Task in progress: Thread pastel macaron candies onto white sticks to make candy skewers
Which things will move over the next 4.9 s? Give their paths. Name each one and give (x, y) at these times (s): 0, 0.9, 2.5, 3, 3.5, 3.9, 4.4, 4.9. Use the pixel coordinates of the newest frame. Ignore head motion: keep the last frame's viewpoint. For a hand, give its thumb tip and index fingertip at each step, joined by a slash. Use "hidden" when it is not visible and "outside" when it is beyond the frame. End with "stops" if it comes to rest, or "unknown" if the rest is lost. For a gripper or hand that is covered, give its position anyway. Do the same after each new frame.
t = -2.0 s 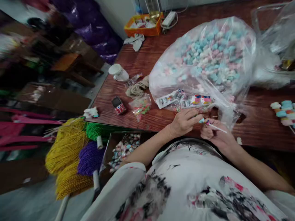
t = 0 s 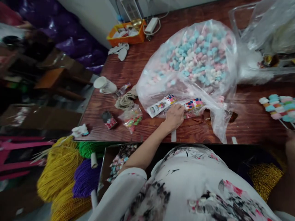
pastel candy skewer: (282, 115) (273, 117) hidden hidden (215, 119) (211, 128) (202, 129) (199, 131)
printed clear candy wrapper: (189, 106) (187, 106) (184, 111) (187, 120) (189, 121) (193, 129) (194, 131) (195, 133)
left hand: (182, 111)/(185, 110) (180, 110)/(179, 112) (185, 117)/(181, 119) (187, 122)/(187, 125) (189, 125)/(189, 126) (194, 130)/(190, 130) (207, 140)/(199, 132) (211, 143)/(200, 134)
right hand: (286, 130)/outside (294, 113)/(287, 117) unknown

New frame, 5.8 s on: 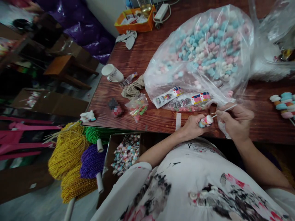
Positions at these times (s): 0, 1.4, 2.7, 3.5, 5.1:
pastel candy skewer: (206, 121) (202, 120) (201, 132) (202, 126) (203, 126)
printed clear candy wrapper: (203, 122) (198, 122) (197, 134) (199, 126) (199, 127)
left hand: (214, 130)/(207, 126) (204, 128)/(197, 122) (201, 155)/(196, 141) (205, 130)/(198, 128) (210, 138)/(201, 128)
right hand: (217, 112)/(218, 112) (219, 113)/(222, 115) (217, 123)/(214, 125) (219, 121)/(217, 122) (220, 118)/(220, 118)

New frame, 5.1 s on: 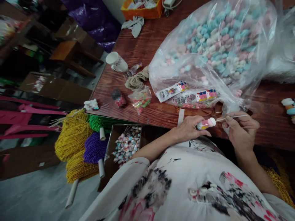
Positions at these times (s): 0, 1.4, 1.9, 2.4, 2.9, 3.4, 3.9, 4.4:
pastel candy skewer: (206, 124) (213, 129) (205, 120) (205, 124) (208, 127) (198, 137) hidden hidden
printed clear candy wrapper: (202, 125) (212, 130) (204, 121) (205, 124) (208, 128) (197, 138) hidden hidden
left hand: (213, 137)/(204, 127) (223, 122)/(220, 123) (210, 108)/(210, 114) (211, 117)/(209, 121) (216, 118)/(212, 124) (213, 133)/(206, 136) (203, 124)/(200, 128) (207, 131)/(205, 134)
right hand: (226, 117)/(226, 117) (238, 111)/(227, 113) (219, 117)/(217, 106) (212, 117)/(213, 116) (213, 114)/(213, 114) (216, 131)/(208, 130) (210, 121)/(205, 119) (216, 128)/(214, 131)

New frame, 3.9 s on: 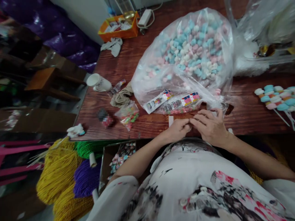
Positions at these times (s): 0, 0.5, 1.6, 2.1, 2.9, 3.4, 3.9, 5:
pastel candy skewer: hidden hidden (186, 124) (179, 127) (179, 128) (185, 124) (188, 128) (190, 122)
printed clear candy wrapper: hidden hidden (186, 125) (178, 128) (179, 130) (185, 126) (187, 129) (189, 120)
gold twist tie: hidden hidden hidden hidden hidden (198, 117) (193, 118) (190, 118)
left hand: (192, 127)/(190, 131) (197, 133)/(197, 136) (191, 116)/(189, 120) (181, 117)/(181, 119) (182, 119)/(182, 124) (191, 114)/(192, 118) (192, 117)/(190, 123) (192, 123)/(192, 129)
right hand: (198, 123)/(193, 122) (205, 129)/(204, 132) (199, 113)/(196, 115) (206, 118)/(204, 119) (204, 115)/(203, 117) (204, 120)/(201, 122) (196, 121)/(193, 118) (196, 124)/(187, 116)

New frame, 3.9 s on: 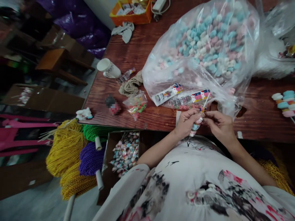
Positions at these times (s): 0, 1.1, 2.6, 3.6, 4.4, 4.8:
pastel candy skewer: (197, 125) (200, 118) (194, 138) (207, 119) (197, 106) (162, 125)
printed clear candy wrapper: (196, 126) (199, 117) (193, 138) (207, 118) (197, 107) (162, 125)
gold twist tie: (204, 115) (200, 115) (207, 131) (206, 109) (198, 115) (157, 136)
left hand: (204, 114)/(201, 120) (202, 120)/(201, 126) (209, 139)/(206, 139) (211, 143)/(209, 143) (196, 118)/(198, 118) (162, 138)/(164, 134)
right hand: (206, 119)/(203, 116) (206, 121)/(198, 112) (212, 136)/(209, 138) (210, 114)/(209, 118) (201, 117)/(199, 119) (181, 131)/(177, 125)

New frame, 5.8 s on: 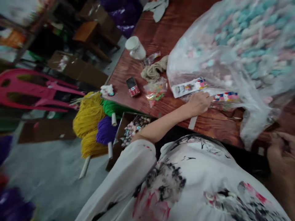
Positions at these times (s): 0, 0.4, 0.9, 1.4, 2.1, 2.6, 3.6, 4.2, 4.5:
pastel candy skewer: hidden outside outside (254, 113) (245, 124) (252, 117) (272, 101) (257, 103) (263, 125)
printed clear candy wrapper: (217, 98) (227, 94) (229, 94) (238, 104) (239, 117) (253, 122) (252, 121) (249, 123) (247, 120)
left hand: (208, 102)/(211, 100) (205, 98)/(204, 100) (203, 94)/(203, 97) (218, 105)/(218, 107) (224, 121)/(224, 119) (226, 119)/(225, 118) (222, 118)/(230, 118) (226, 121)/(222, 122) (228, 120)/(220, 119)
right hand: (272, 136)/(271, 130) outside outside (290, 134)/(287, 130) (284, 139)/(275, 136) unknown

